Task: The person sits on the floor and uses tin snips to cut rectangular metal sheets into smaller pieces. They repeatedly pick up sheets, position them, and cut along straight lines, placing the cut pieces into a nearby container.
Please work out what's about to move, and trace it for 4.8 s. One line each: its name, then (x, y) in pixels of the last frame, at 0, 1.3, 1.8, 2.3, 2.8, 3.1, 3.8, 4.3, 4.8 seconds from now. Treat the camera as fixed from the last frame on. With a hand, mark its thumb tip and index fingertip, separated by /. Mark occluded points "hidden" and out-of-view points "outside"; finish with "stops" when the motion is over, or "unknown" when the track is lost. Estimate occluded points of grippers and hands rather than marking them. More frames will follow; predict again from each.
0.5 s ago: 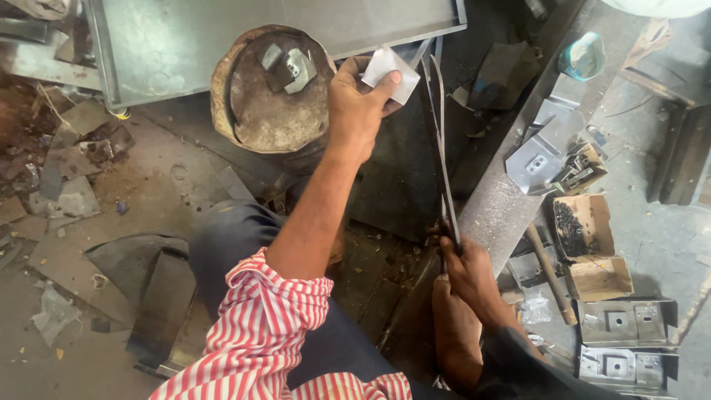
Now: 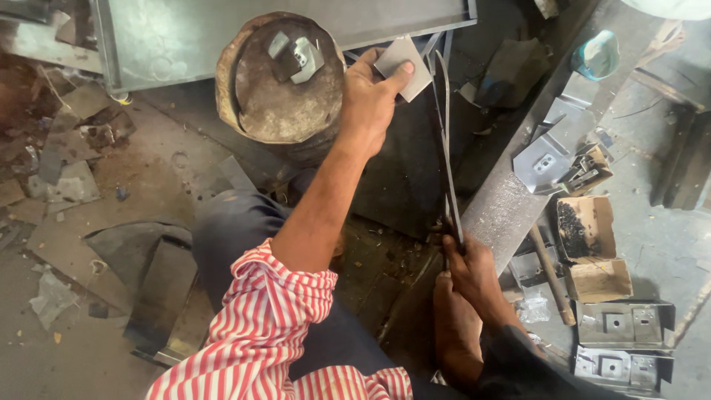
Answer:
long dark tin snips: (446, 156) (439, 148) (439, 145) (440, 141) (429, 150) (425, 151) (424, 150) (422, 148) (418, 141)
small rectangular metal sheet: (404, 68) (405, 66) (406, 65) (408, 61) (420, 50) (424, 58) (419, 62) stops
left hand: (411, 66)/(406, 55) (413, 67)/(405, 46) (415, 67)/(407, 44) (416, 73)/(407, 41) (402, 62)/(397, 48) (399, 62)/(397, 44) (399, 64)/(396, 49) (396, 62)/(395, 51) (393, 58)/(391, 44)
right hand: (446, 237)/(443, 227) (440, 236)/(439, 237) (442, 229)/(441, 233) (442, 232)/(437, 232) (440, 239)/(436, 233) (436, 238)/(432, 230) (433, 235)/(428, 230) (433, 236)/(429, 229) (431, 227)/(430, 222)

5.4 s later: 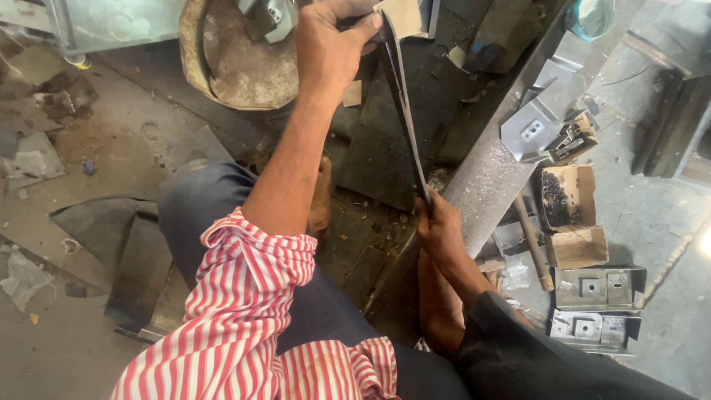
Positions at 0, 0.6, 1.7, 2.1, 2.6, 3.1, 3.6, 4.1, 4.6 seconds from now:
long dark tin snips: (404, 111) (449, 111) (611, 295) (617, 241) (603, 149) (519, 146) (501, 156) (471, 150) (467, 140)
small rectangular metal sheet: (400, 17) (349, 12) hidden hidden hidden hidden hidden hidden hidden
small rectangular metal piece: (352, 93) hidden (372, 97) (389, 82) (445, 31) (671, 103) (608, 76) (477, 46) (462, 44)
left hand: (376, 16)/(374, 2) (385, 43)/(376, 28) (367, 102)/(363, 88) (363, 102)/(365, 94) (413, 47)/(412, 48) (533, 98)/(540, 103) (520, 82)/(522, 65) (464, 52)/(461, 43) (459, 45)/(453, 34)
right hand: (417, 199)/(415, 188) (441, 202)/(443, 190) (560, 307)/(563, 300) (551, 283)/(554, 273) (530, 239)/(534, 223) (482, 227)/(483, 218) (476, 232)/(478, 226) (461, 232)/(464, 213) (455, 228)/(459, 208)

